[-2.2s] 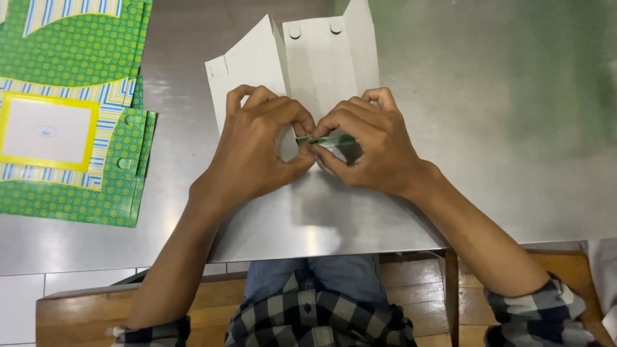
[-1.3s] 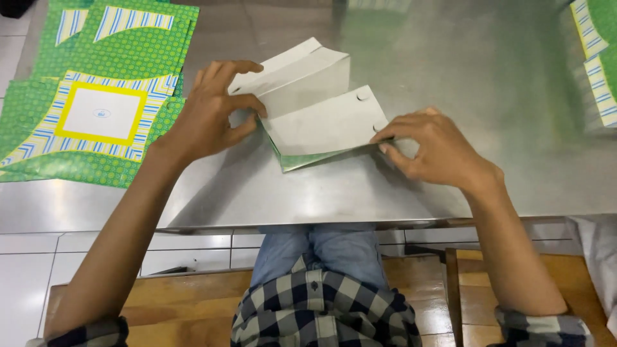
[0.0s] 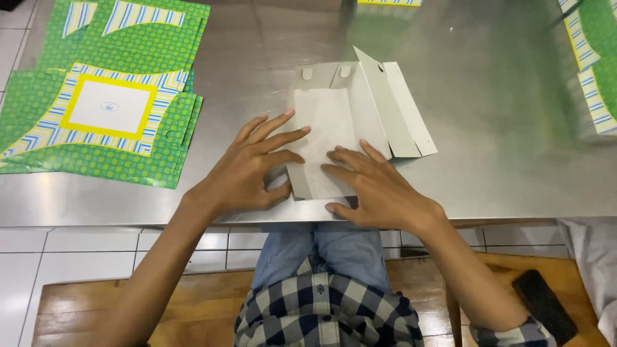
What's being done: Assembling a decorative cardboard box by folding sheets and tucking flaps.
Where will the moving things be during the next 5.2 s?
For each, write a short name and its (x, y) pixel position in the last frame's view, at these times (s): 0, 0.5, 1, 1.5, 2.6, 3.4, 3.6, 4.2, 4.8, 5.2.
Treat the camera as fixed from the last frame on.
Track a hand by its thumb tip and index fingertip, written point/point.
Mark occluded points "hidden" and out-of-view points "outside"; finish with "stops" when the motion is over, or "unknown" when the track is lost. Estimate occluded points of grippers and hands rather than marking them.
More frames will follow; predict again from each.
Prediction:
green patterned cardboard box: (342, 130) (343, 123) (339, 104) (338, 100) (339, 95) (341, 99) stops
left hand: (285, 181)/(306, 164) (298, 143)/(296, 133) (302, 143)/(324, 121) (311, 141)/(316, 136) (313, 142)/(320, 137) (313, 141)/(319, 137) (312, 140)/(319, 135) (311, 141)/(318, 139) (317, 156)/(316, 139) (318, 161)/(319, 148)
right hand: (330, 211)/(325, 170) (331, 187)/(324, 173) (324, 147)/(321, 142) (324, 149)/(325, 158) (330, 141)/(323, 150) (330, 144)/(325, 149) (327, 144)/(324, 150) (323, 148)/(320, 156) (326, 149)/(325, 138) (330, 139)/(323, 146)

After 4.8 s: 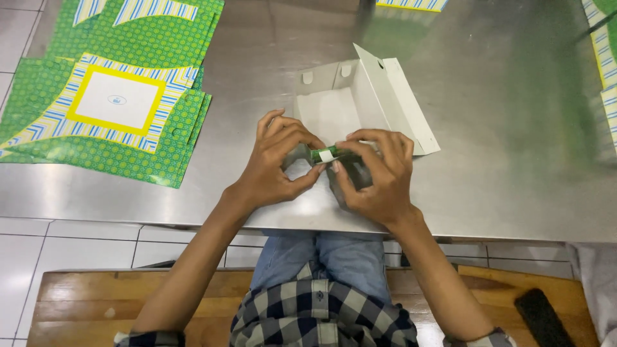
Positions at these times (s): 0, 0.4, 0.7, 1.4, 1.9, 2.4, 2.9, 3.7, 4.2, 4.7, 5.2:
green patterned cardboard box: (351, 111) (350, 110) (344, 110) (344, 110) (347, 117) (347, 121) (346, 120) (340, 119) (336, 122) stops
left hand: (325, 166)/(326, 148) (327, 171)/(329, 158) (325, 170)/(326, 156) (325, 160)/(324, 157) (338, 162)/(337, 139) (335, 171)/(336, 168) (340, 183)/(335, 181) (340, 168)/(337, 169) (336, 168)/(340, 170) (338, 168)/(339, 166) (337, 164)/(337, 166)
right hand: (335, 160)/(336, 149) (341, 150)/(333, 156) (333, 150)/(331, 158) (333, 129)/(333, 133) (383, 169)/(368, 149) (399, 157)/(395, 160) (395, 157)/(393, 155) (361, 149)/(359, 151) (355, 156)/(343, 151) (360, 156)/(352, 148) (353, 164)/(341, 155)

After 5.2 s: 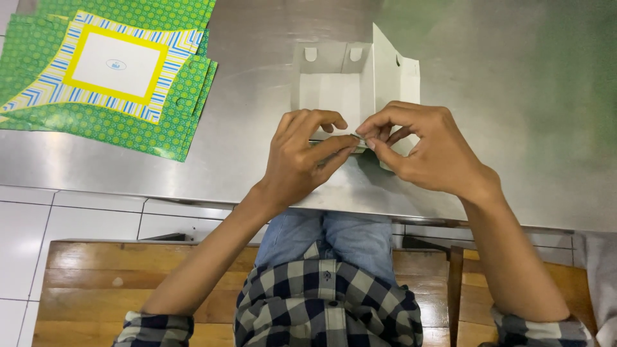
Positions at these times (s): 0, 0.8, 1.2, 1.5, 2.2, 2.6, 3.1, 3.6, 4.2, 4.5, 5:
green patterned cardboard box: (353, 94) (357, 108) (357, 107) (350, 103) (347, 121) (352, 123) (364, 106) (398, 80) (363, 94) (364, 95) (345, 76)
left hand: (352, 142)/(352, 144) (356, 156)/(357, 154) (360, 158)/(364, 155) (362, 160)/(367, 152) (322, 95)/(329, 85) (321, 97)/(321, 75) (306, 72)/(307, 42) (367, 46)/outside (395, 157)/(385, 135) (378, 139)/(377, 127) (376, 127)/(376, 117)
right hand: (371, 142)/(358, 132) (367, 138)/(339, 131) (377, 117)/(391, 95) (376, 124)/(379, 105) (382, 108)/(368, 97) (382, 98)/(382, 89) (431, 76)/(449, 63) (452, 101)/(471, 89) (428, 140)/(416, 134) (417, 139)/(414, 125) (404, 131)/(403, 122)

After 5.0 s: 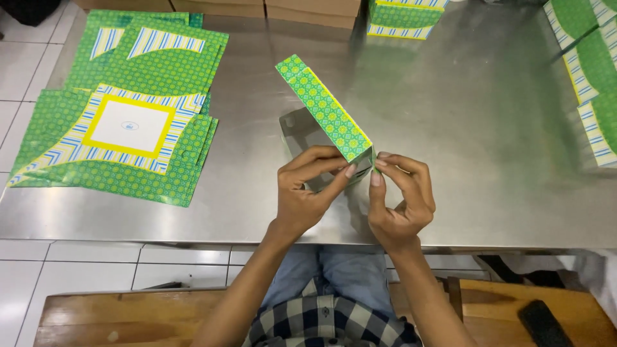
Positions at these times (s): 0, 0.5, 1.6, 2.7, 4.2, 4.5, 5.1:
green patterned cardboard box: (326, 130) (322, 130) (317, 134) (342, 139) (365, 145) (362, 144) (359, 143)
left hand: (355, 169)/(354, 161) (357, 172)/(353, 167) (357, 170)/(353, 162) (301, 144)/(300, 138) (348, 163)/(348, 161) (350, 164)/(348, 160) (343, 163)/(325, 152)
right hand: (378, 171)/(376, 164) (367, 169)/(369, 165) (353, 163)/(372, 156) (347, 155)/(331, 151) (360, 155)/(368, 149) (363, 158)/(374, 148) (352, 167)/(349, 159)

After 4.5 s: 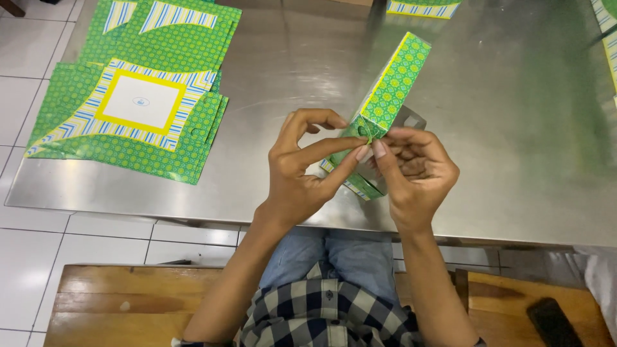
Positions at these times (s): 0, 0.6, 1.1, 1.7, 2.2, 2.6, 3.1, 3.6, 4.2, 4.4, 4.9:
green patterned cardboard box: (378, 125) (372, 124) (356, 103) (341, 80) (340, 72) (344, 65) (320, 81) (306, 75) (306, 81) (313, 80) (361, 67)
left hand: (364, 146)/(362, 142) (356, 145)/(338, 133) (304, 92)/(291, 66) (285, 53)/(281, 41) (284, 45)/(287, 32) (339, 115)/(270, 51) (352, 150)/(273, 97) (335, 140)/(267, 91) (336, 143)/(284, 104) (330, 138)/(276, 115) (333, 122)/(325, 87)
right hand: (377, 141)/(390, 131) (365, 150)/(362, 141) (418, 87)/(429, 48) (384, 92)/(391, 53) (377, 94)/(389, 53) (376, 89)/(394, 50) (364, 108)/(365, 72) (341, 123)/(341, 88) (340, 134)/(332, 102) (343, 142)/(338, 115) (370, 104)/(366, 86)

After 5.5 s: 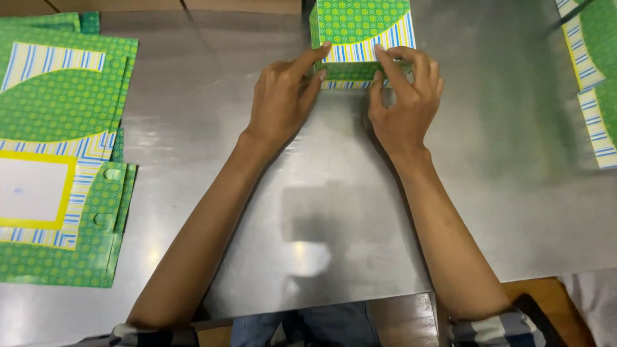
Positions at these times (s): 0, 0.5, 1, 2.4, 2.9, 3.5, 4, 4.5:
green patterned cardboard box: (362, 37) (367, 19) (359, 26) stops
flat green patterned cardboard sheet: (39, 149) (39, 149) (39, 149) (39, 145) (41, 134) (193, 172) (306, 174) (289, 175)
flat green patterned cardboard sheet: hidden hidden hidden (111, 204) (111, 204) (111, 204) (111, 204) (166, 158)
left hand: (320, 72)/(328, 46) (322, 69)/(330, 27) (296, 129)/(272, 84) (79, 219)/(61, 204) (64, 218)/(52, 200) (134, 268)/(129, 258) (222, 281)/(184, 230) (146, 110)/(108, 85)
right hand: (381, 71)/(374, 46) (380, 80)/(383, 39) (315, 138)/(302, 109) (96, 61)/(105, 46) (95, 57)/(95, 39) (313, 170)/(312, 144) (409, 188)/(424, 160) (264, 206)/(258, 157)

